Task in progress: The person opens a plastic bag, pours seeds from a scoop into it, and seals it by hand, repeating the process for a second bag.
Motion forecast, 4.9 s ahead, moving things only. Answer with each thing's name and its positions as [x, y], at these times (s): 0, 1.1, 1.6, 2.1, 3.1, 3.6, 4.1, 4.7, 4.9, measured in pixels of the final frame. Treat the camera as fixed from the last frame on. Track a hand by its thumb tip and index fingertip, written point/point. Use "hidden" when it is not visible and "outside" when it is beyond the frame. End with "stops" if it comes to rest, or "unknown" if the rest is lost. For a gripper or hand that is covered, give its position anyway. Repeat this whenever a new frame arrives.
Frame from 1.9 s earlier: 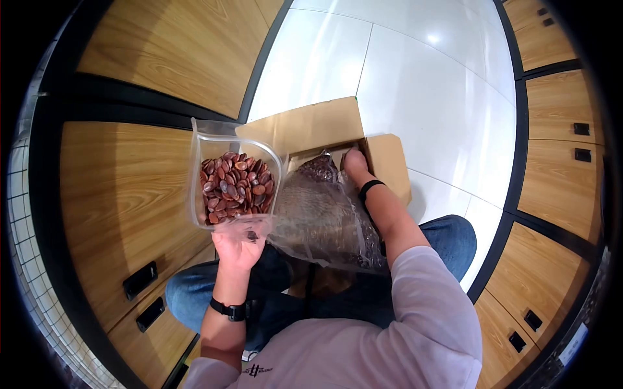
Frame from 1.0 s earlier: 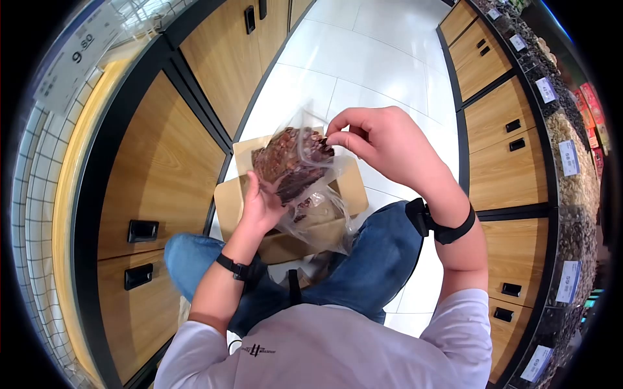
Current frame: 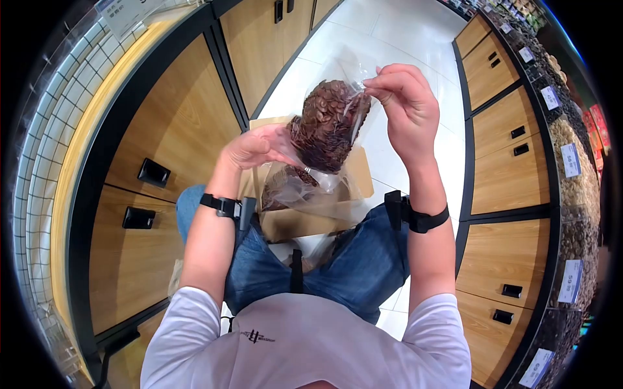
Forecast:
clear zip bag of red-brown seeds: [330, 122] [295, 95] [283, 91] [285, 91] [285, 96] [277, 96] [283, 103] [292, 111] [290, 108]
left hand: [268, 140]/[299, 135] [309, 105]/[294, 87] [301, 96]/[282, 85] [303, 101]/[287, 88] [296, 101]/[290, 91] [277, 90]/[271, 81] [287, 107]/[282, 89] [309, 136]/[298, 85] [308, 134]/[295, 85]
right hand: [371, 86]/[371, 82] [338, 117]/[337, 117] [310, 126]/[305, 128] [306, 131]/[303, 134] [307, 130]/[302, 132] [304, 138]/[302, 137] [309, 138]/[311, 141] [305, 131]/[301, 120] [299, 122]/[302, 106]

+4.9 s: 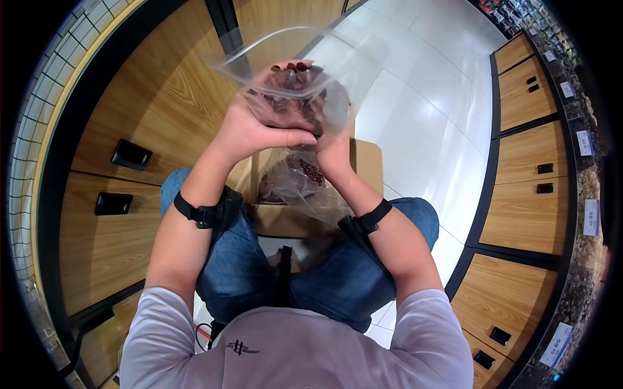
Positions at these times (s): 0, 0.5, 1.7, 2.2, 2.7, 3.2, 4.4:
clear zip bag of red-brown seeds: [295, 95] [276, 85] [288, 81] [287, 80] [284, 84] [273, 81] [290, 91]
left hand: [312, 137]/[304, 65] [283, 109]/[279, 76] [293, 87]/[290, 57] [293, 86]/[291, 61] [280, 77]/[282, 59] [283, 90]/[280, 69] [299, 104]/[298, 75]
right hand: [306, 113]/[315, 94] [328, 120]/[327, 112] [350, 104]/[340, 92] [290, 135]/[277, 141] [290, 141]/[283, 148] [345, 108]/[330, 117] [336, 114]/[334, 112]

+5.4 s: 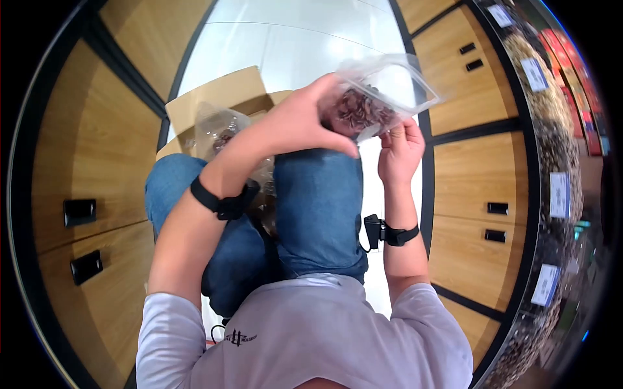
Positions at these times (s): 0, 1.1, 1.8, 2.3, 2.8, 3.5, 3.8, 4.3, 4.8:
clear zip bag of red-brown seeds: [365, 105] [362, 105] [348, 110] [348, 109] [345, 111] [342, 107] [348, 101] [337, 107] [337, 102]
left hand: [351, 149]/[357, 86] [321, 96]/[322, 93] [312, 99]/[311, 97] [312, 98]/[307, 95] [311, 101]/[309, 96] [307, 100]/[303, 96] [310, 91]/[308, 86] [302, 98]/[298, 94] [307, 96]/[304, 91]
right hand: [394, 113]/[389, 114] [396, 120]/[395, 117] [388, 122]/[385, 120] [388, 124]/[387, 123] [387, 124]/[386, 124] [384, 123]/[385, 125] [393, 114]/[394, 113] [377, 120]/[378, 121] [381, 112]/[383, 109]

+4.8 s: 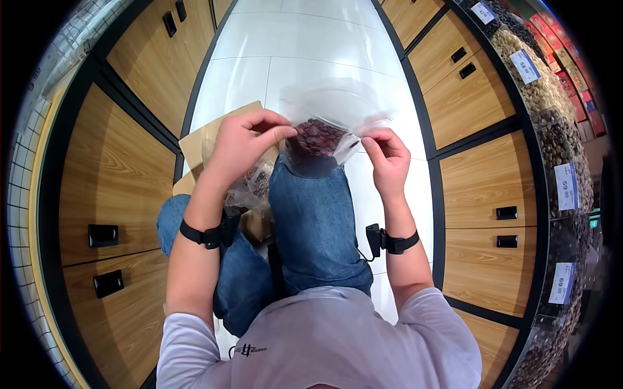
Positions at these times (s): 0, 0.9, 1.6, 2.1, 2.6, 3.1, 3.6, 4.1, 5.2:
left hand: [291, 133]/[289, 129] [282, 124]/[282, 122] [299, 135]/[299, 112] [298, 147]/[300, 140] [297, 141]/[303, 137] [284, 135]/[288, 130] [283, 129]/[284, 124] [285, 124]/[287, 125] [316, 132]/[320, 128]
right hand: [363, 138]/[365, 135] [374, 136]/[377, 135] [368, 140]/[371, 137] [358, 143]/[358, 136] [346, 145]/[347, 142] [357, 141]/[356, 138] [362, 142]/[362, 140] [365, 144]/[366, 144] [364, 136]/[364, 135]

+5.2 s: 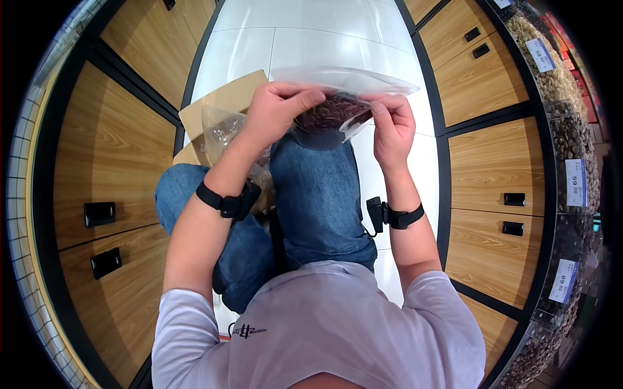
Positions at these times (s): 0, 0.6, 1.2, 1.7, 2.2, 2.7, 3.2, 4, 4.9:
clear zip bag of red-brown seeds: [329, 111] [327, 115] [323, 118] [327, 126] [327, 141] [316, 158] [312, 169] [311, 165] [328, 144]
left hand: [322, 95]/[327, 91] [316, 86]/[325, 96] [313, 88]/[320, 97] [310, 107]/[314, 111] [302, 121]/[301, 131] [294, 153]/[287, 153] [276, 163]/[273, 176] [279, 189]/[273, 192] [300, 166]/[292, 174]
right hand: [375, 101]/[374, 101] [383, 103]/[375, 113] [352, 99]/[343, 101] [360, 110]/[351, 118] [361, 128]/[355, 135] [348, 155]/[348, 159] [353, 182]/[354, 179] [347, 193]/[348, 195] [357, 172]/[361, 164]

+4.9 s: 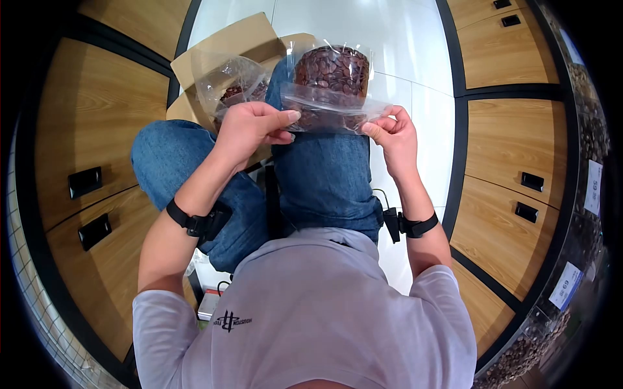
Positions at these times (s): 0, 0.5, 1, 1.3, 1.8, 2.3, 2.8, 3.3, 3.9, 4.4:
clear zip bag of red-brown seeds: [331, 86] [344, 81] [345, 78] [341, 76] [338, 75] [341, 74] [347, 75] [343, 74] [349, 72] [354, 73]
left hand: [295, 110]/[286, 120] [306, 104]/[299, 109] [311, 102]/[302, 110] [312, 99]/[301, 109] [309, 100]/[296, 100] [316, 111]/[351, 94] [339, 102]/[317, 63] [336, 98]/[308, 92] [325, 102]/[303, 97] [324, 118]/[341, 98]
right hand: [366, 121]/[371, 112] [366, 117]/[371, 104] [380, 116]/[366, 100] [368, 133]/[354, 122] [347, 112]/[374, 78] [346, 114]/[363, 79] [350, 121]/[378, 88] [361, 114]/[375, 110] [380, 112]/[382, 110] [394, 93]/[393, 88]

